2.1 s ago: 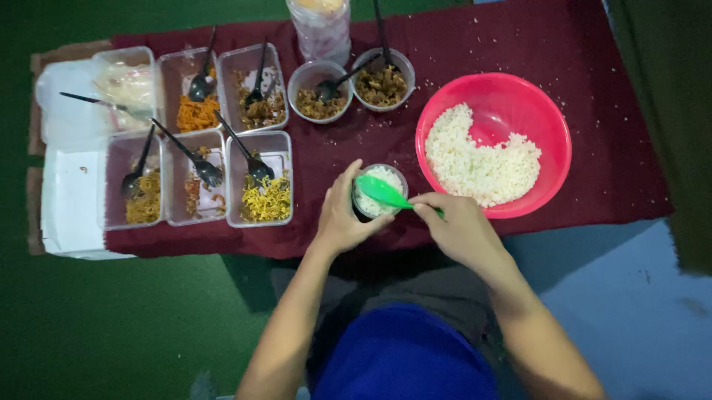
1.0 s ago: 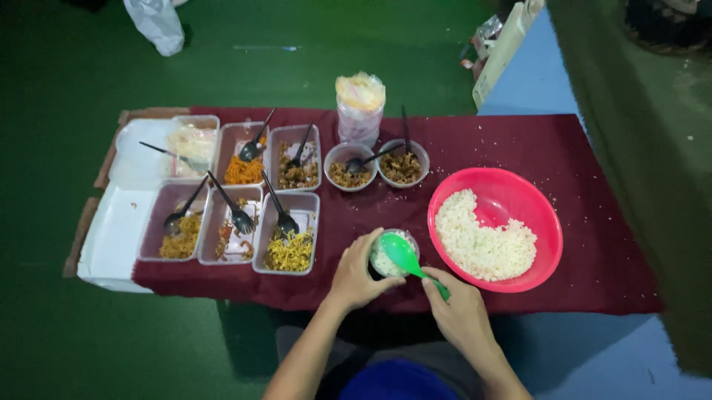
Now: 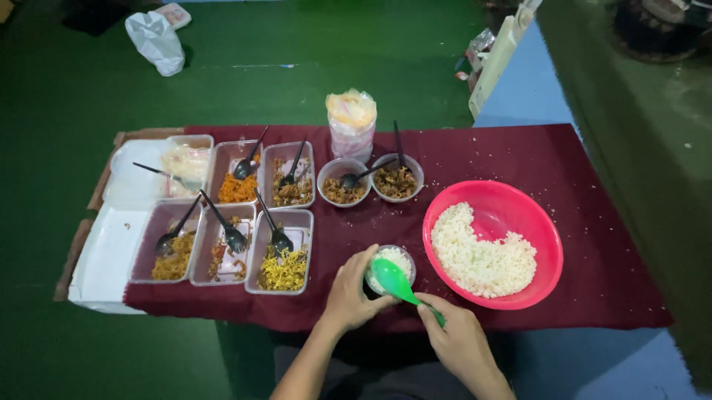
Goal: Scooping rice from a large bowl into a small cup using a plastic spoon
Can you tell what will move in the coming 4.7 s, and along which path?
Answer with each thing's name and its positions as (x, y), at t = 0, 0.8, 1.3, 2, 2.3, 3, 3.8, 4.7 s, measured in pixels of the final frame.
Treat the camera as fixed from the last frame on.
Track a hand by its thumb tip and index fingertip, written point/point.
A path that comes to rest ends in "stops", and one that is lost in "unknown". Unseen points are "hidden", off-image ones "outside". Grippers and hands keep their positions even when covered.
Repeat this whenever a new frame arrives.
right hand: (422, 309)/(415, 296) (424, 306)/(416, 291) (420, 306)/(410, 293) (422, 303)/(413, 295) (424, 299)/(416, 292) (428, 294)/(417, 286) (418, 302)/(406, 297) (421, 304)/(407, 295)

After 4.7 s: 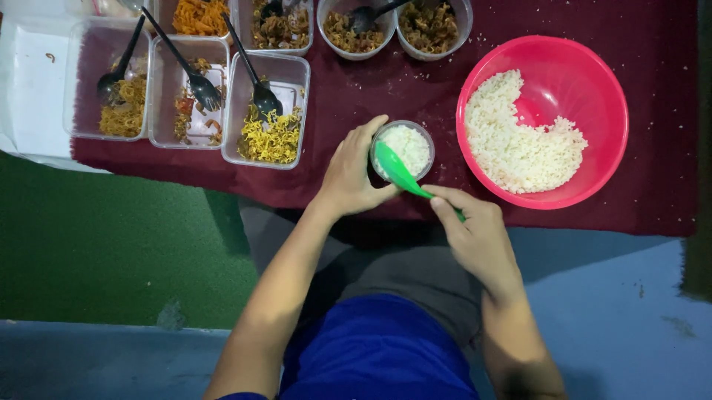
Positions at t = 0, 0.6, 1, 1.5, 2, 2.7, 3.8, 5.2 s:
green plastic spoon: (403, 174) (416, 160) (418, 158) (419, 159) (402, 176) (409, 168) stops
right hand: (440, 195)/(423, 183) (444, 186)/(430, 172) (443, 189)/(429, 176) (450, 186)/(434, 173) (437, 198)/(420, 188) (441, 200)/(424, 188) (443, 199)/(427, 183) (442, 198)/(428, 181)

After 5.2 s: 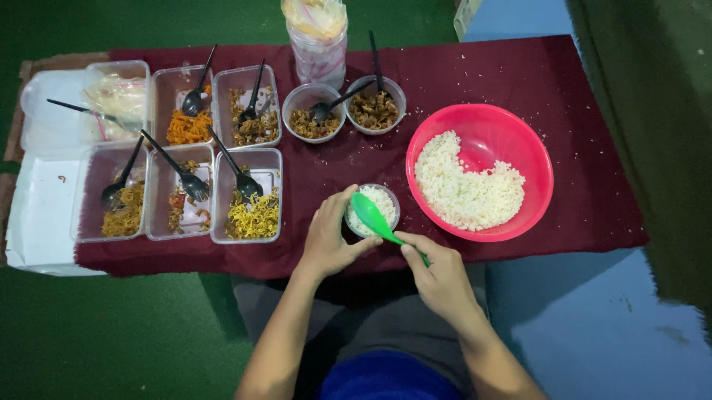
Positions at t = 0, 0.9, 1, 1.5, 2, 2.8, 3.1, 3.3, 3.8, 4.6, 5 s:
green plastic spoon: (378, 222) (377, 221) (377, 218) (393, 186) (412, 173) (413, 221) (404, 226) (408, 222) (394, 161) (419, 191) (394, 208)
small clear plastic cup of rice: (372, 211) (372, 210) (372, 210) (362, 192) stops
left hand: (380, 243)/(357, 183) (381, 243)/(355, 185) (381, 244)/(355, 185) (371, 229)/(331, 181) (306, 322)/(298, 286) unknown
right hand: (408, 246)/(394, 233) (405, 241)/(393, 227) (402, 241)/(391, 226) (420, 218)/(403, 198) (441, 210)/(427, 186) (430, 244)/(420, 229) (420, 238)/(410, 230) (423, 234)/(414, 223) (418, 191)/(403, 169) (432, 225)/(437, 197) (410, 243)/(408, 221)

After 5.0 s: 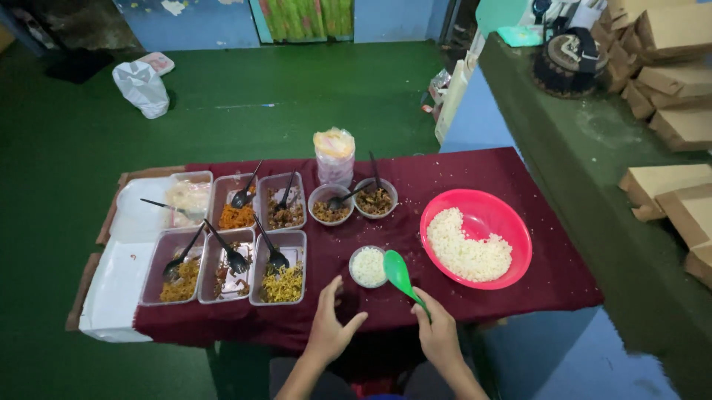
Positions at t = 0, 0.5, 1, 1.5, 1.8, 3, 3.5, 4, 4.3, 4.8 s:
green plastic spoon: (402, 278) (384, 288) (385, 275) (382, 288) (383, 286) (385, 289) (387, 280) (386, 278) (389, 275) (381, 290)
small clear plastic cup of rice: (369, 267) (374, 266) (377, 277) (376, 280) (377, 279) stops
left hand: (363, 314)/(339, 278) (381, 299)/(353, 252) (387, 305)/(363, 256) stops
right hand: (417, 307)/(414, 288) (402, 301)/(398, 296) (403, 294)/(397, 289) (403, 303)/(397, 297) (405, 305)/(396, 298) (407, 307)/(397, 300) (406, 297)/(398, 291) (407, 296)/(397, 291) (410, 296)/(400, 291) (406, 304)/(395, 297)

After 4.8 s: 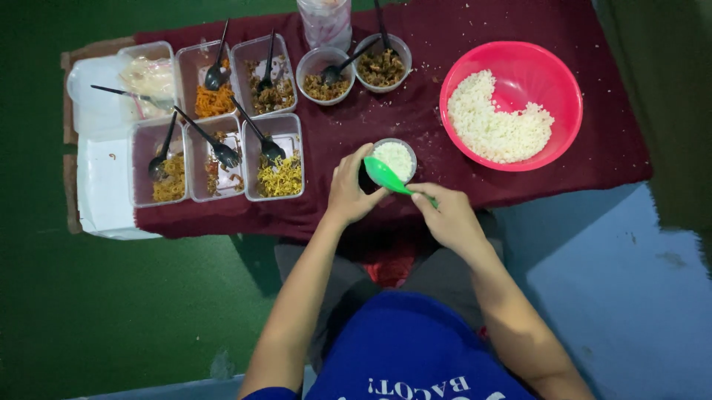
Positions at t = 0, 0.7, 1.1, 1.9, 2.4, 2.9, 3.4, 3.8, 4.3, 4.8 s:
green plastic spoon: (390, 179) (395, 173) (394, 178) (393, 175) (396, 165) (391, 175) (395, 168) stops

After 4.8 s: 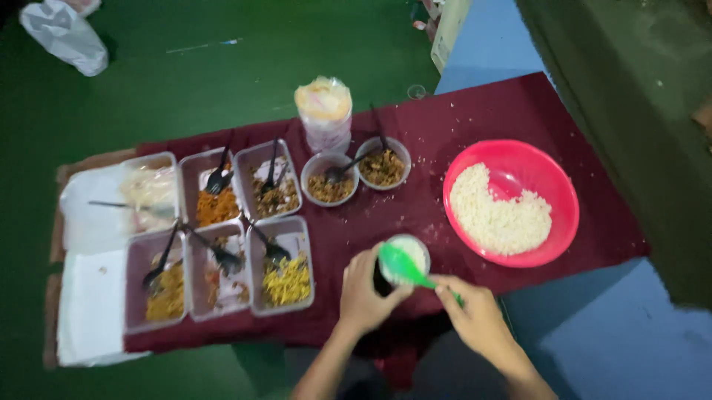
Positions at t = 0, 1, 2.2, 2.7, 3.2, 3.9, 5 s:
green plastic spoon: (408, 268) (420, 265) (422, 268) (423, 263) (418, 261) (415, 263) (413, 268)
right hand: (440, 290)/(426, 277) (451, 281)/(439, 271) (454, 284)/(442, 278) (453, 281)/(439, 274) (448, 282)/(435, 277) (445, 276)/(433, 271) (444, 287)/(430, 277)

